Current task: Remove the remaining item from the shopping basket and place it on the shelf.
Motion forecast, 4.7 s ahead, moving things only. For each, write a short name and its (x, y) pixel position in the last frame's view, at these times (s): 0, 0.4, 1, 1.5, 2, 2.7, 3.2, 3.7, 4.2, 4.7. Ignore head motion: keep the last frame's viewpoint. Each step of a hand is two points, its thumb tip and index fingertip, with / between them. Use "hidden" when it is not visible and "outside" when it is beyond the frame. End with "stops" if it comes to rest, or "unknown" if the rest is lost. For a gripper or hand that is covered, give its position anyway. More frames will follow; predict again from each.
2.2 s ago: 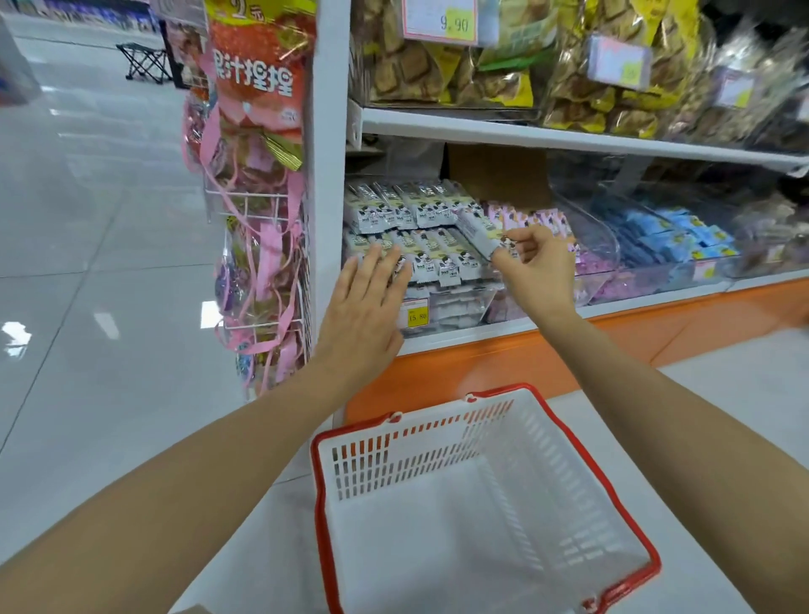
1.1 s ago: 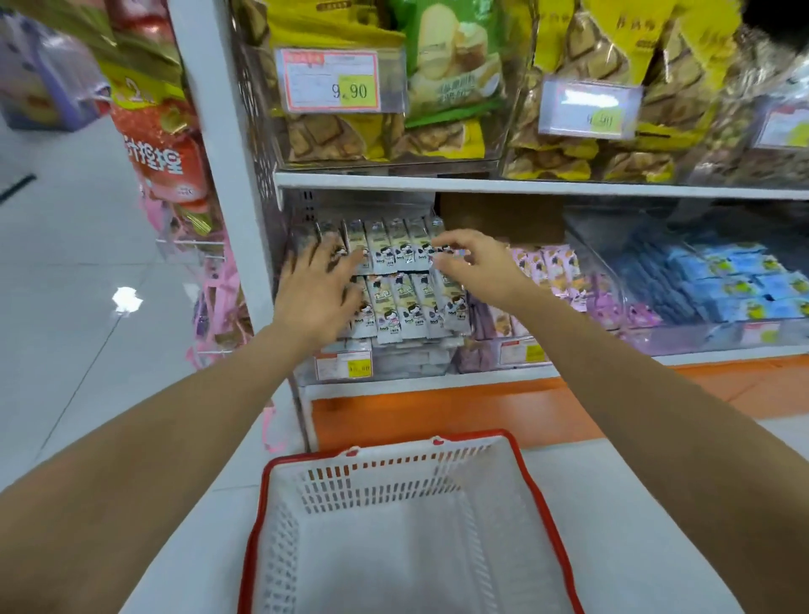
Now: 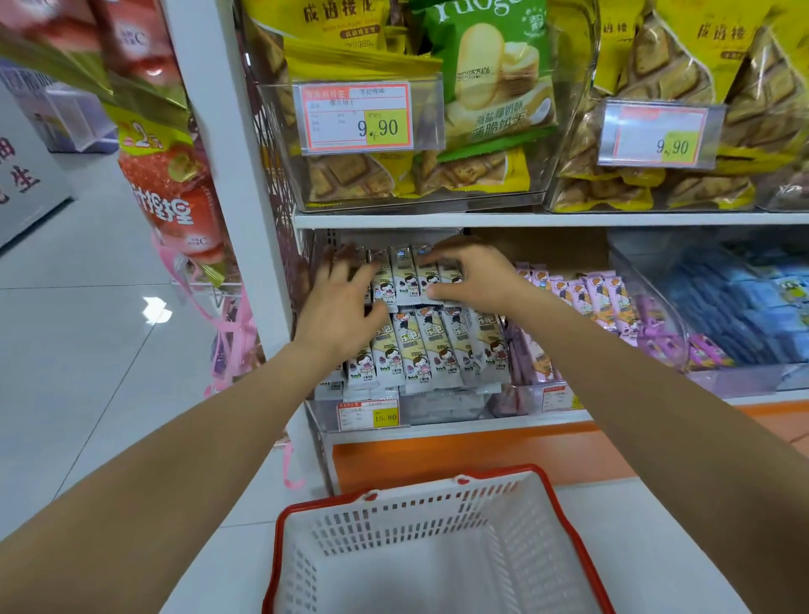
left hand: (380, 296)/(372, 257) (374, 297)/(371, 257) (404, 300)/(405, 260) (453, 385)/(449, 323) (427, 385)/(411, 319) (409, 386)/(400, 320) (391, 343)/(355, 296) (391, 327)/(377, 289) (388, 319)/(377, 284) (388, 311)/(377, 277)
right hand: (424, 290)/(420, 257) (443, 293)/(431, 268) (442, 296)/(432, 270) (472, 376)/(464, 319) (453, 376)/(443, 319) (419, 375)/(409, 327) (417, 330)/(416, 287) (408, 320)/(407, 282) (403, 304)/(399, 265) (406, 304)/(402, 266)

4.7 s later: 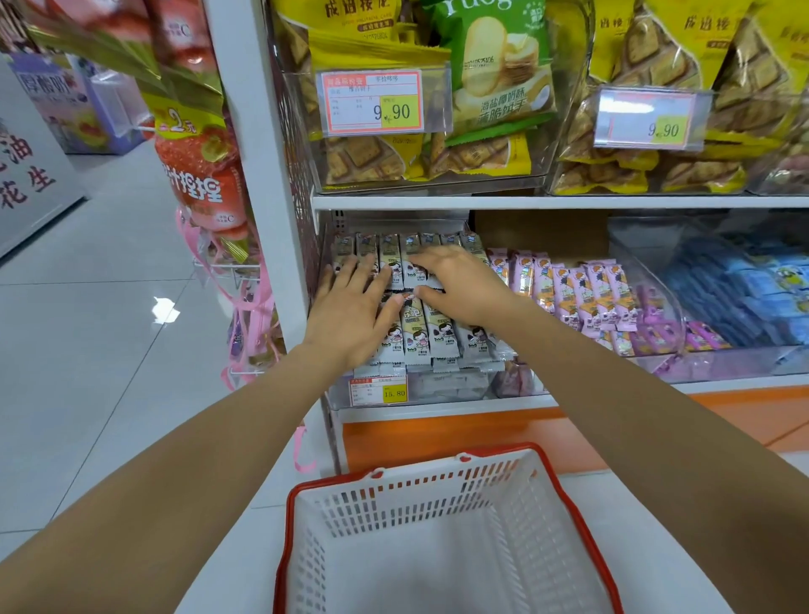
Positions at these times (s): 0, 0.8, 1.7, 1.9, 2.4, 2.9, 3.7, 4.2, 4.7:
left hand: (397, 292)/(386, 261) (414, 352)/(409, 315) (452, 359)/(460, 301) (465, 354)/(465, 310) (462, 358)/(466, 312) (558, 397)/(566, 349) (592, 341)/(568, 305) (584, 332)/(552, 304) (591, 334)/(543, 302)
right hand: (414, 286)/(410, 252) (439, 357)/(431, 315) (509, 360)/(495, 290) (502, 351)/(493, 292) (519, 352)/(515, 286) (604, 371)/(584, 329) (603, 334)/(581, 290) (595, 316)/(572, 277) (561, 320)/(554, 276)

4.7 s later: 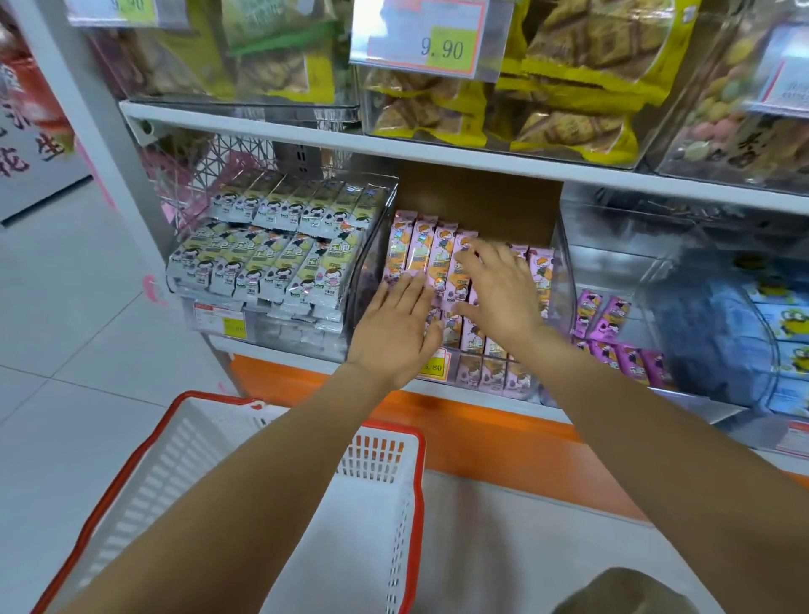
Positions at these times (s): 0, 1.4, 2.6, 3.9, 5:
small magenta snack packet: (611, 319) (611, 319) (611, 319) (611, 319) (577, 308)
small magenta snack packet: (585, 313) (585, 313) (585, 313) (585, 313) (563, 307)
left hand: (441, 317)/(430, 277) (437, 317)/(428, 278) (390, 387)/(392, 331) (562, 358)/(566, 303) (564, 353)/(566, 299)
right hand: (457, 304)/(461, 254) (488, 308)/(478, 273) (424, 327)/(411, 288) (601, 298)/(594, 284) (571, 317)/(563, 298)

